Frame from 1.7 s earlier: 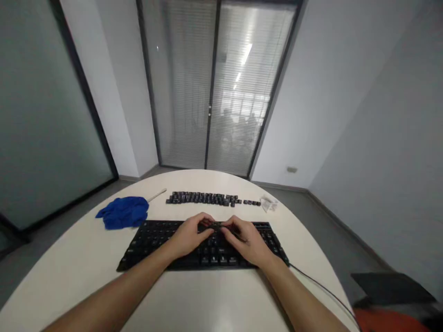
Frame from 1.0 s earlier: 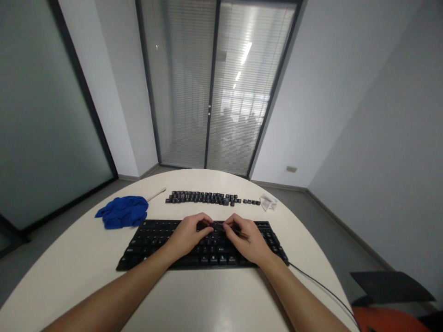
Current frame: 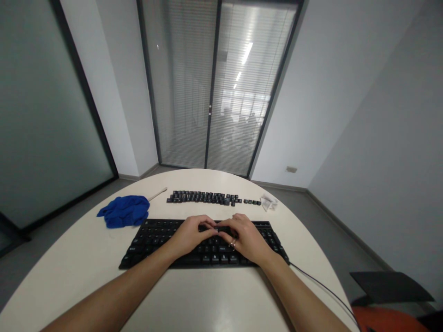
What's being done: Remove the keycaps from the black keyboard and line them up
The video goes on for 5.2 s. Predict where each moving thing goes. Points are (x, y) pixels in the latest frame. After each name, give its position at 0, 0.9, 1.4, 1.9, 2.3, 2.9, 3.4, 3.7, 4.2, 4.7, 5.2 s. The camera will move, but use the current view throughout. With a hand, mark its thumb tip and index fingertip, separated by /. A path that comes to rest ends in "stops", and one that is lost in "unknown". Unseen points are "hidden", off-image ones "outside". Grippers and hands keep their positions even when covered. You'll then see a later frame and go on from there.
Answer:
thin metal keycap removal tool: (233, 243) (246, 210) (244, 206) (242, 203) (240, 202) (237, 201) (240, 202) (241, 200) (248, 210) (258, 225) (256, 227)
black keycap: (217, 228) (242, 213) (239, 206) (238, 204) (237, 204) (233, 203) (234, 204) stops
right hand: (220, 234)/(217, 226) (245, 214)/(244, 211) (243, 208)/(241, 205) (241, 205)/(239, 202) (239, 206)/(238, 201) (235, 204)/(234, 200) (238, 206)/(237, 203) (238, 201)/(239, 199) (261, 200)/(250, 205) (262, 201)/(254, 222) (260, 202)/(254, 224)

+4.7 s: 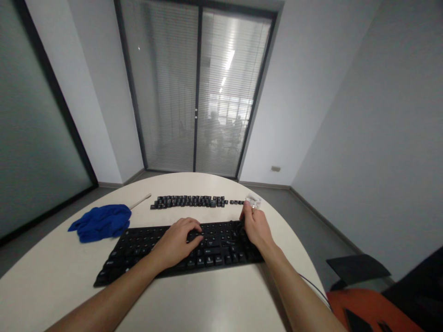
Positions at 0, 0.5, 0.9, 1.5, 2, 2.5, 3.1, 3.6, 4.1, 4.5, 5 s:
right hand: (245, 200)/(239, 221) (244, 201)/(239, 223) (243, 202)/(238, 224) (242, 202)/(238, 224) (240, 203)/(238, 226) (241, 203)/(239, 226) (235, 207)/(235, 228) (238, 207)/(236, 227) (240, 207)/(238, 219) (239, 204)/(237, 221) (243, 201)/(240, 220)

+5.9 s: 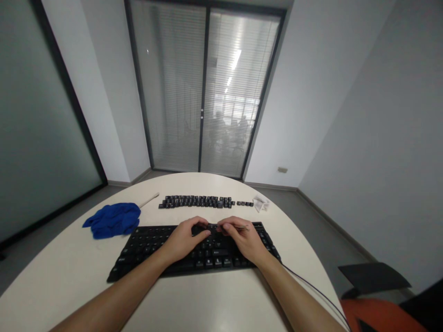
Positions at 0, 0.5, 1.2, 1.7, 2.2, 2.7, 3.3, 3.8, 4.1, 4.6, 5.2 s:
thin metal keycap removal tool: (226, 226) (225, 228) (225, 228) (226, 229) (227, 228) (229, 231) (220, 233) (220, 237) (227, 230) (246, 217) (248, 213)
black keycap: (213, 228) (213, 228) (213, 228) (213, 228) (214, 229) (211, 231) (211, 233) (212, 234) (221, 229) (240, 217) (242, 215)
left hand: (209, 231)/(209, 226) (208, 237)/(210, 227) (207, 239)/(211, 227) (208, 236)/(211, 233) (209, 237)/(214, 230) (206, 238)/(214, 230) (199, 233)/(207, 227) (199, 234)/(207, 229) (199, 234)/(207, 228) (200, 234)/(207, 229) (202, 234)/(208, 231)
right hand: (224, 224)/(217, 227) (218, 231)/(213, 225) (217, 231)/(212, 226) (218, 232)/(213, 226) (219, 231)/(214, 227) (237, 213)/(230, 225) (212, 237)/(213, 236) (216, 239)/(213, 234) (225, 230)/(222, 227) (243, 217)/(240, 216) (245, 215)/(244, 214)

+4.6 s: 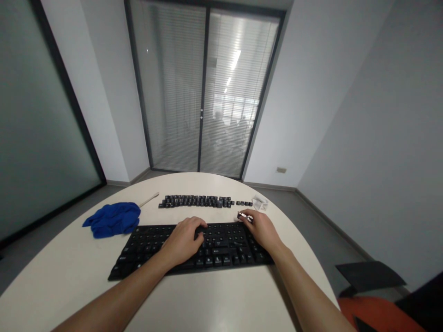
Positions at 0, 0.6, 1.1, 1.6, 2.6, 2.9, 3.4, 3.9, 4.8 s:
thin metal keycap removal tool: (246, 217) (248, 213) (240, 205) (237, 203) (253, 221) hidden hidden hidden hidden
black keycap: (239, 217) (241, 215) (237, 209) stops
right hand: (242, 217)/(239, 216) (245, 215)/(244, 213) (239, 208)/(239, 208) (236, 205)/(236, 203) (253, 202)/(249, 222) (250, 205)/(248, 222) (250, 206)/(248, 220) (247, 208)/(246, 223) (252, 210)/(252, 224)

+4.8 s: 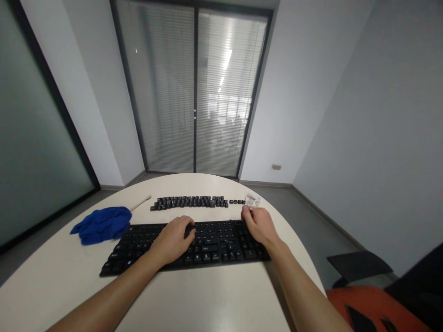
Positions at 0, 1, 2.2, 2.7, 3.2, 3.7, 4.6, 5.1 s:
thin metal keycap removal tool: hidden (248, 219) (245, 222) (246, 218) (247, 217) (254, 213) (219, 229) (223, 234)
left hand: (192, 229)/(194, 227) (193, 229)/(194, 227) (193, 229)/(194, 227) (193, 229)/(194, 226) (193, 229)/(194, 227) (192, 229)/(194, 227) (201, 232)/(202, 229) (201, 232)/(201, 230)
right hand: (243, 207)/(244, 222) (248, 202)/(242, 219) (241, 206)/(241, 226) (238, 218)/(241, 228) (238, 214)/(241, 227) (242, 209)/(244, 222) (209, 232)/(201, 227) (209, 234)/(201, 227)

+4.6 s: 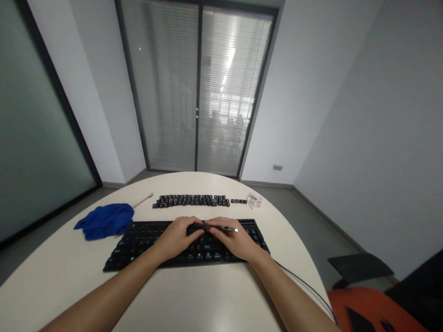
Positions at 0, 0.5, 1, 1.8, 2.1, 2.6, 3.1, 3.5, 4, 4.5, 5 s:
thin metal keycap removal tool: (221, 228) (225, 232) (223, 230) (224, 228) (224, 229) (222, 230) (222, 231) (225, 229) (224, 229) (227, 231) (222, 243)

